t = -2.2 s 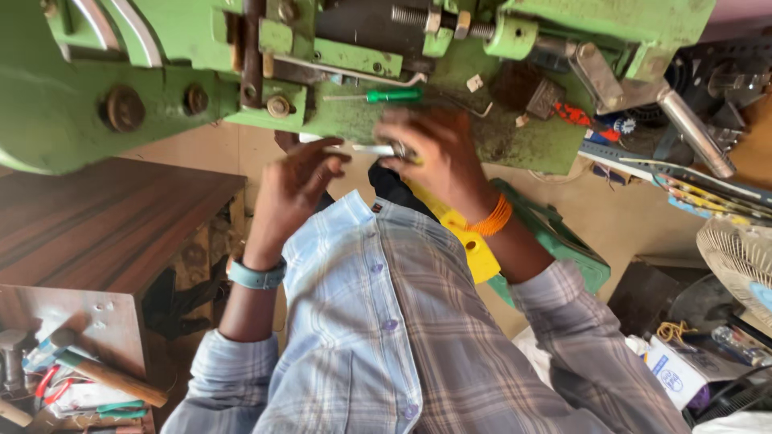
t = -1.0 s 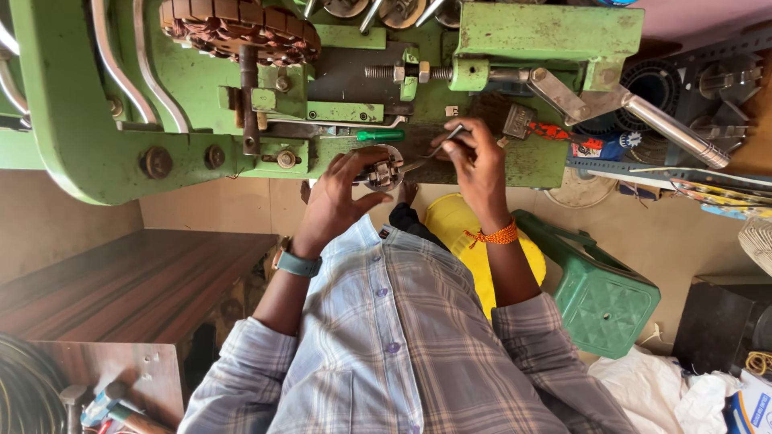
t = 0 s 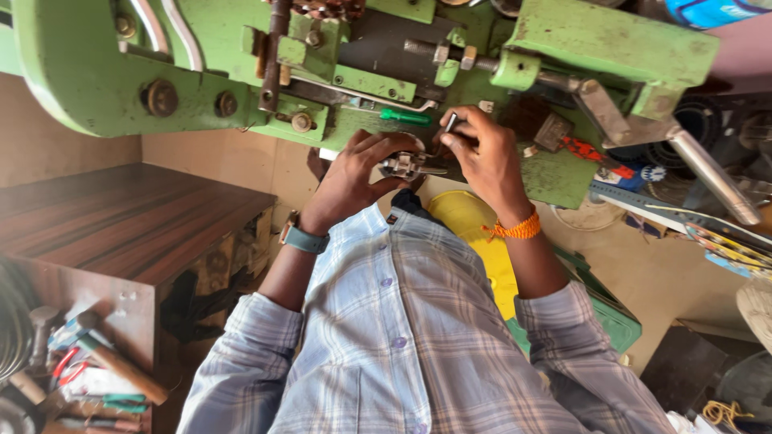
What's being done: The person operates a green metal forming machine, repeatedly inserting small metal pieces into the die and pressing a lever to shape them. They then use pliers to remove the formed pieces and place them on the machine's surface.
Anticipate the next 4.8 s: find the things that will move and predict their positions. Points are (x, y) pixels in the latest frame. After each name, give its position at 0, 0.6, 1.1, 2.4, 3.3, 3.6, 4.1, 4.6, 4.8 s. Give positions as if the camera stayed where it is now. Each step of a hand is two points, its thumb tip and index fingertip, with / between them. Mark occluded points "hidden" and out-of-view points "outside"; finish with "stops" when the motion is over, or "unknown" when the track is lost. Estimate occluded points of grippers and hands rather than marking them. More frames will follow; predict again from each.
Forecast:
metal hex key: (446, 128) (444, 129) (435, 145) hidden (426, 183) (426, 183) (425, 181) (419, 183) (420, 187)
left hand: (407, 187)/(413, 145) (409, 192)/(411, 148) (415, 175)/(410, 132) (409, 221)/(422, 199) (401, 176)/(412, 136) (407, 181)/(417, 140) (405, 188)/(417, 148) stops
right hand: (444, 138)/(447, 120) (437, 138)/(436, 125) (443, 151)/(440, 145) (392, 236)/(393, 228) (427, 191)/(412, 196) (432, 190)/(421, 201) (426, 195)/(416, 207) (431, 198)/(420, 201) (415, 209)/(405, 217)

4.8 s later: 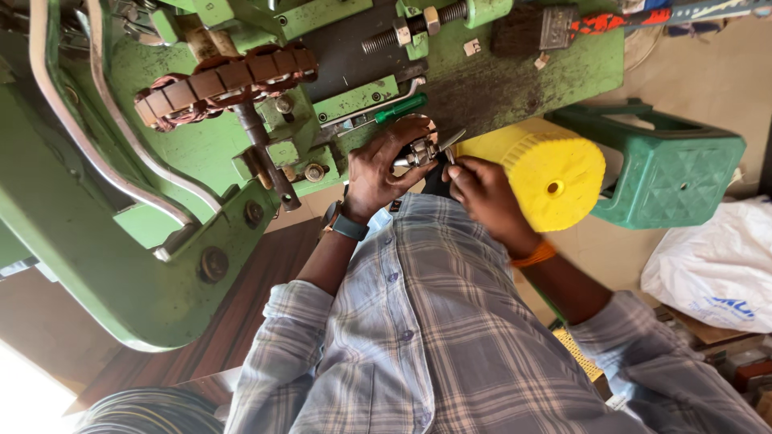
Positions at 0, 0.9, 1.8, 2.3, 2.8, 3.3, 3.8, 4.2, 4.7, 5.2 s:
round metal die with rod handle: (419, 147) (410, 137) (390, 132) (397, 129) (397, 129) (399, 129) (401, 129) (399, 129) (418, 117) (432, 105)
metal hex key: (450, 157) (493, 91) (493, 91) (493, 91) (493, 91) (493, 91) (460, 90) (462, 124) (461, 116) (500, 86)
left hand: (433, 161)/(423, 126) (400, 146)/(390, 120) (388, 109)/(388, 105) (400, 107)/(394, 103) (428, 106)/(407, 92) (412, 120)/(405, 110) (397, 135)/(384, 122) (394, 132)/(387, 116) (417, 86)/(396, 85) (431, 83)/(413, 73)
right hand: (453, 173)/(448, 185) (451, 123)/(449, 114) (405, 131)/(402, 132) (419, 131)/(416, 131) (473, 66)/(455, 55) (466, 73)/(447, 59) (436, 91)/(440, 75) (424, 134)/(431, 130) (438, 115)/(441, 107) (473, 97)/(486, 79)

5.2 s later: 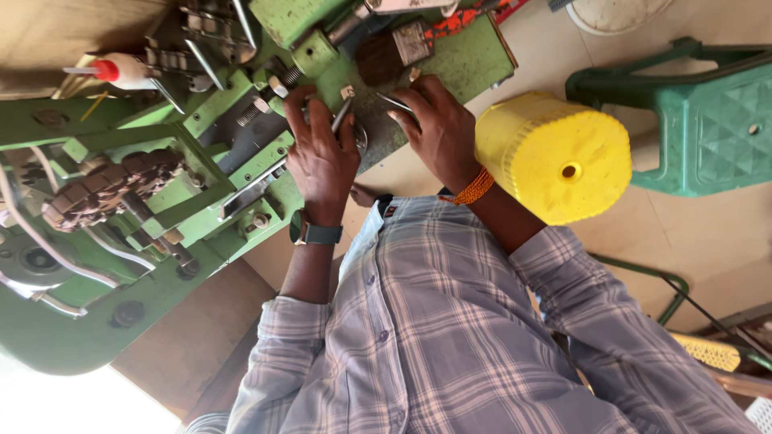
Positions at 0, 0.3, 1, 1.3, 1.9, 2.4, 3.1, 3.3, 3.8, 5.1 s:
round metal die with rod handle: (356, 134) (356, 135) (355, 146) (356, 146) (333, 150) stops
small blue paper wrapper: hidden hidden (396, 93) (396, 93) (396, 93) (388, 122) (378, 160) (380, 164) (361, 164) (352, 165)
left hand: (348, 116)/(324, 114) (346, 116)/(320, 106) (351, 129)/(327, 132) (354, 124)/(328, 126) (344, 186)/(340, 182) (336, 202)/(333, 195) (359, 170)/(367, 146) (365, 172)/(371, 156) (348, 166)/(355, 154) (339, 174)/(327, 159)
right hand: (395, 115)/(398, 95) (370, 157)/(372, 133) (418, 82)/(423, 66) (413, 69)/(417, 65) (421, 80)/(429, 68) (411, 76)/(409, 67) (386, 152)/(383, 144) (383, 153)/(380, 146) (360, 159)/(361, 154) (366, 165)/(363, 154)

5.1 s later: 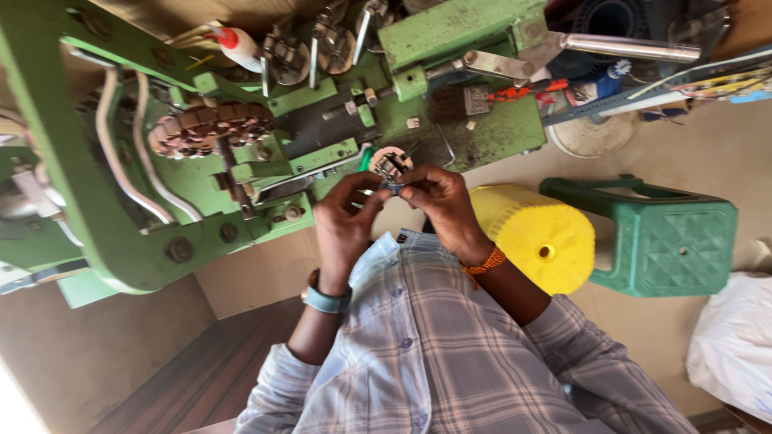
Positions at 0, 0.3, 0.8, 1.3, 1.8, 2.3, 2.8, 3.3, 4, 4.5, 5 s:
small blue paper wrapper: (393, 188) (394, 187) (392, 203) (393, 196) (390, 202) (394, 212) (416, 209) (502, 137) hidden hidden hidden
small thin metal blade: hidden hidden hidden hidden hidden hidden hidden hidden (445, 160) (448, 160) (384, 221)
left hand: (385, 191)/(376, 176) (384, 193)/(385, 179) (388, 205)/(385, 204) (385, 203)/(382, 196) (386, 203)/(379, 205) (386, 215)/(381, 212) (406, 213)/(402, 213) (352, 162)/(355, 150) (450, 148)/(447, 143) (441, 159)/(438, 151) (380, 218)/(376, 210)
right hand: (405, 192)/(403, 182) (411, 190)/(409, 182) (396, 206)/(400, 198) (400, 202)/(398, 189) (395, 206)/(395, 195) (395, 217)/(408, 210) (426, 204)/(430, 204) (510, 144)/(502, 141) (453, 151)/(465, 142) (449, 162)/(448, 164) (402, 173)/(403, 180)

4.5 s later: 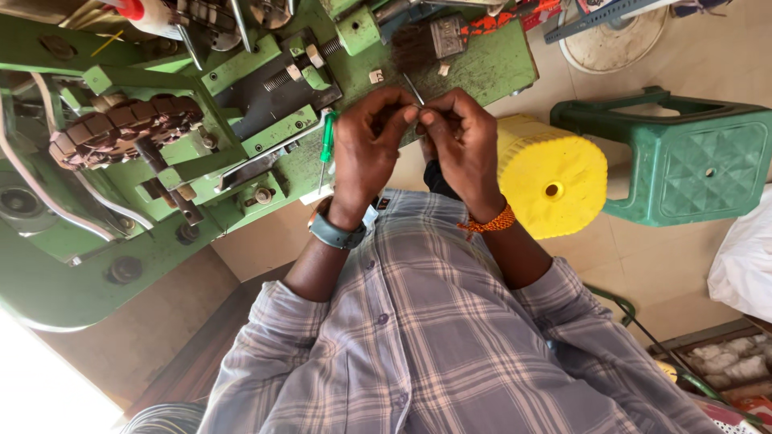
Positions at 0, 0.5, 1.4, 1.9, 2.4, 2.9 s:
small thin metal blade: (420, 111) (362, 186) (349, 182) (347, 181) hidden hidden
left hand: (412, 112)/(407, 103) (357, 184)/(352, 175) (346, 186)/(339, 179) (343, 183)/(339, 168) (358, 169)/(365, 137) (340, 140)/(365, 117)
right hand: (422, 114)/(421, 115) (379, 127)/(383, 134) (400, 121)/(403, 117) (383, 127)/(380, 111) (397, 158)/(383, 143) (409, 158)/(409, 154)

